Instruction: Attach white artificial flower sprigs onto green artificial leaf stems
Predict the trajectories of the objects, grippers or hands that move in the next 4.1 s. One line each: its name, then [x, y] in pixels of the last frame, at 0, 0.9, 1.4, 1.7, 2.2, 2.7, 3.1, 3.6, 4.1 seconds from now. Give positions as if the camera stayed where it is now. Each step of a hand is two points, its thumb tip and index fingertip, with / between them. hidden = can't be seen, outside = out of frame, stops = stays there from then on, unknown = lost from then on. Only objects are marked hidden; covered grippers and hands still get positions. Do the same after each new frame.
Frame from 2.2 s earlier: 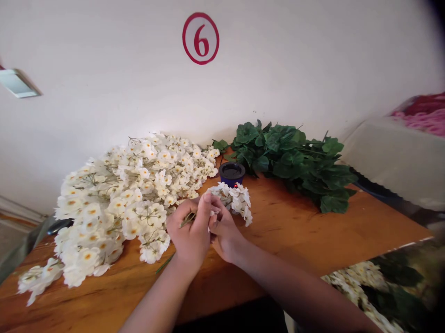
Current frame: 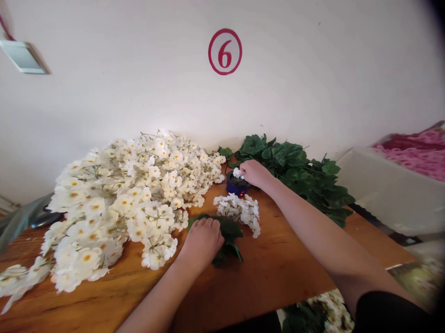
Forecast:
white flower sprig: [238, 174] [246, 182] [240, 209] [242, 209] [243, 211] [243, 211] [245, 215] [247, 223] [245, 226]
right hand: [244, 173]/[244, 177] [248, 181]/[253, 185] [242, 210]/[249, 215] [244, 209]/[251, 215] [244, 210]/[251, 215] [243, 211]/[250, 216] [243, 227]/[241, 209] [237, 224]/[237, 222] [239, 226]/[235, 227]

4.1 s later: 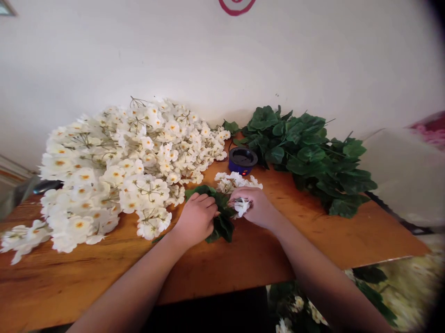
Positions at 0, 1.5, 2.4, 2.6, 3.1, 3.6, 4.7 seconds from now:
green leaf stem with white flowers: [221, 210] [183, 172] hidden hidden hidden hidden hidden
green leaf stem: hidden hidden hidden hidden [350, 189] [400, 239] [201, 205]
left hand: [215, 212]/[213, 218] [176, 191]/[180, 197] [187, 188]/[193, 189] [187, 188]/[192, 190] [189, 187]/[194, 189] [195, 190]/[199, 190] [218, 227]/[213, 231]
right hand: [235, 206]/[230, 207] [196, 233]/[195, 246] unknown

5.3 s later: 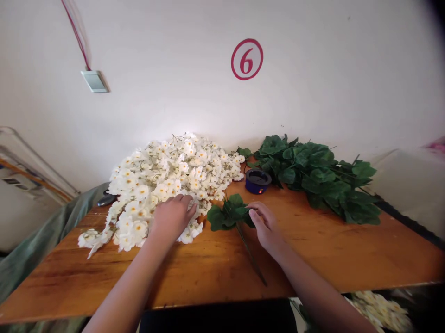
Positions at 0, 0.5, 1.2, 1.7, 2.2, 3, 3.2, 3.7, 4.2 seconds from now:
green leaf stem: [230, 215] [229, 216] [229, 216] [229, 216] [229, 216] [229, 216] [228, 216] [233, 223] [241, 232]
white flower sprig: hidden [190, 178] [253, 251] [255, 263] [238, 252] [252, 240] [275, 210] [283, 181] [261, 168]
left hand: [195, 205]/[189, 205] [174, 176]/[177, 179] [254, 259]/[255, 235] [261, 264]/[264, 254] [251, 247]/[252, 243] [223, 251]/[237, 215] [217, 204]/[213, 211] [223, 207]/[221, 214] [239, 210]/[236, 212]
right hand: [251, 210]/[246, 210] [264, 223]/[256, 222] [253, 227]/[240, 225] unknown

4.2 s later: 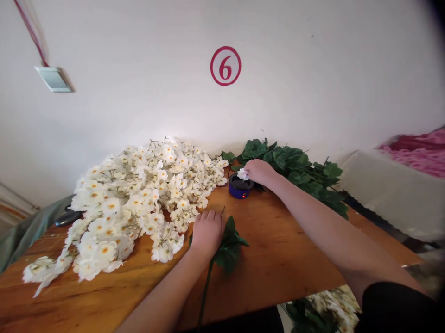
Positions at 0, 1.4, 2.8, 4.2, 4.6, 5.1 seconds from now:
green leaf stem: [224, 242] [225, 245] [228, 244] [227, 252] stops
white flower sprig: [243, 174] [251, 197] [253, 203] [254, 214] stops
left hand: [222, 219]/[219, 221] [225, 222]/[221, 225] [228, 224]/[224, 228] [233, 226]/[229, 232] [233, 228]/[230, 235] [234, 224]/[230, 230]
right hand: [250, 173]/[250, 177] [255, 197]/[255, 199] [256, 203]/[258, 206] [247, 217]/[247, 219] stops

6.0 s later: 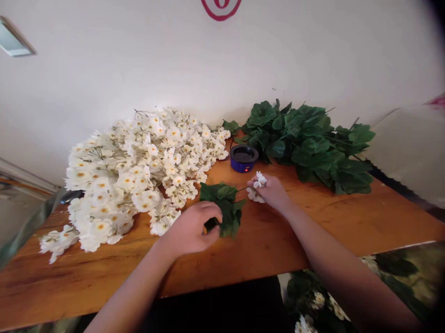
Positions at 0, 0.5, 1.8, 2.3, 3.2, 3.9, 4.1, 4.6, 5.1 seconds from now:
green leaf stem: [222, 208] [223, 205] [219, 220] [220, 210] [220, 209] [218, 195] [218, 190] stops
white flower sprig: hidden hidden [170, 194] [230, 158] [220, 182] [211, 191] [213, 195] [216, 198] [206, 200]
left hand: [216, 227]/[221, 228] [221, 201]/[218, 201] [214, 195]/[218, 191] [218, 197]/[215, 199] [212, 198]/[214, 192] [220, 199]/[202, 169] [219, 204]/[214, 174] [224, 200]/[227, 179] [203, 191]/[214, 187]
right hand: [247, 183]/[251, 186] [244, 187]/[249, 188] [185, 192]/[169, 198] [229, 167]/[230, 165] [214, 186]/[214, 172] [215, 183]/[208, 185] [216, 183]/[208, 185] [221, 177]/[212, 184] [203, 196]/[205, 196]

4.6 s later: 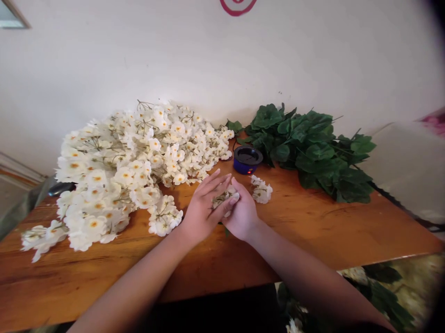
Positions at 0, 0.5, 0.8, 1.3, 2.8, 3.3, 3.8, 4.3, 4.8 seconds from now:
green leaf stem: [226, 229] [226, 229] [226, 229] [226, 229] [221, 207] stops
white flower sprig: [222, 199] [213, 201] [204, 200] [205, 203] [249, 150] [251, 147] [255, 149] [247, 180] [252, 181]
left hand: [231, 202]/[236, 180] [211, 191]/[221, 188] [212, 190]/[217, 193] [212, 193]/[222, 199] [215, 188]/[213, 206] [219, 204]/[216, 204] [219, 196]/[215, 200] [221, 195]/[217, 200] [222, 194]/[216, 200]
right hand: [229, 178]/[219, 184] [211, 197]/[211, 196] [209, 197]/[210, 199] [204, 203]/[214, 206] [251, 146]/[252, 150] [257, 144]/[254, 148] [259, 146]/[259, 150] [247, 179]/[252, 180] [253, 180]/[258, 181]

